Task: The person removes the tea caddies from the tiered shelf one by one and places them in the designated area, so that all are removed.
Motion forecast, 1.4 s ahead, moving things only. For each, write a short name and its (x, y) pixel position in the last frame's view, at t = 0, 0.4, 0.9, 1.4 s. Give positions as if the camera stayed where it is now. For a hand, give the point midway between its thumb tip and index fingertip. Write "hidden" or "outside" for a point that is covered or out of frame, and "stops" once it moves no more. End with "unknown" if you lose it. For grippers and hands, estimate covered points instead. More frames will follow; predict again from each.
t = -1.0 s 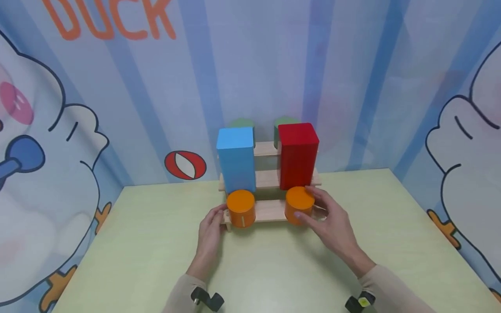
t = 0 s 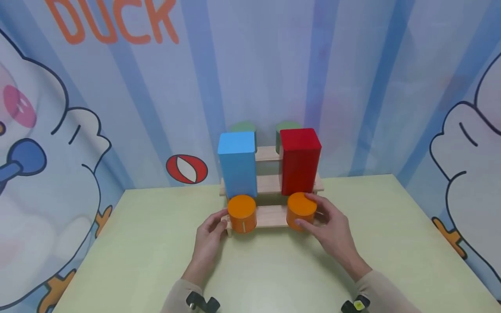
orange round tea caddy: (301, 211) (301, 211) (303, 213) (327, 200)
right hand: (297, 203) (298, 201) (298, 203) (321, 191)

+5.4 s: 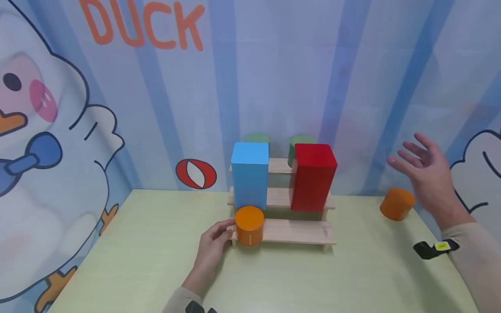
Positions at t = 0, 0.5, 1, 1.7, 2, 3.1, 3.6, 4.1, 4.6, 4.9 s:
right hand: (391, 147) (366, 142) (309, 174) (263, 203) (256, 210) (248, 215) (248, 216) stops

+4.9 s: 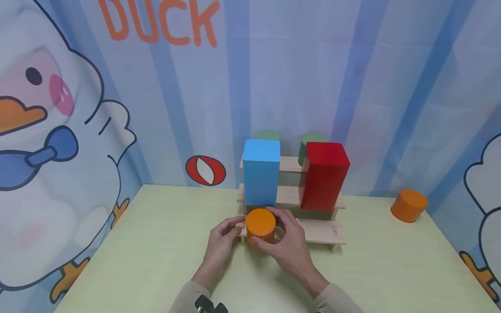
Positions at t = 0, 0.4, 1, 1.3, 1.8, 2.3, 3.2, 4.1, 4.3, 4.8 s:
orange round tea caddy: (261, 227) (266, 221) (292, 202) (326, 185) (379, 158) (391, 152) (374, 180) (367, 198) (365, 200) (364, 201)
right hand: (258, 217) (264, 212) (289, 196) (322, 181) (372, 155) (383, 146) (366, 172) (360, 189) stops

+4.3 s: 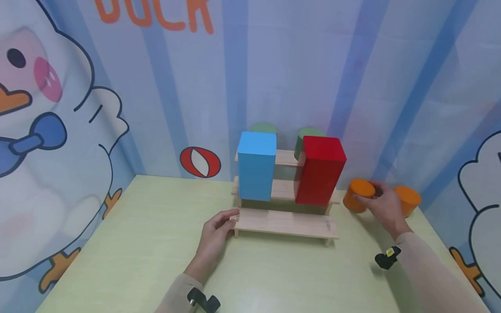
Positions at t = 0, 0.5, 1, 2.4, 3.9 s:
right hand: (352, 186) (351, 187) (350, 191) (357, 152) (324, 147)

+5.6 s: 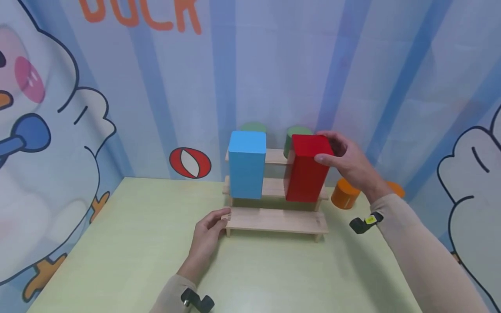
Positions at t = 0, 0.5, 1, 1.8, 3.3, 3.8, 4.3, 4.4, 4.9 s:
red rectangular tea caddy: (308, 168) (309, 167) (309, 168) (314, 177) (407, 202) (427, 206) (428, 217) (425, 216) (418, 217)
right hand: (310, 147) (310, 148) (311, 149) (315, 159) (388, 171) (410, 181) (411, 193) (410, 195) (407, 199)

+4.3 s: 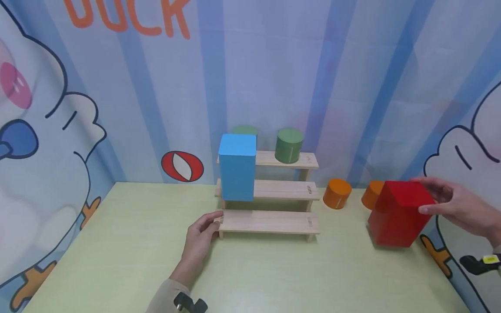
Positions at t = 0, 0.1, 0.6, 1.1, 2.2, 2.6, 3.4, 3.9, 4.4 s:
red rectangular tea caddy: (400, 213) (398, 213) (393, 214) (393, 214) (392, 224) stops
right hand: (399, 192) (398, 193) (396, 197) (397, 196) (409, 175) (396, 159) (338, 134) (306, 133) (275, 132)

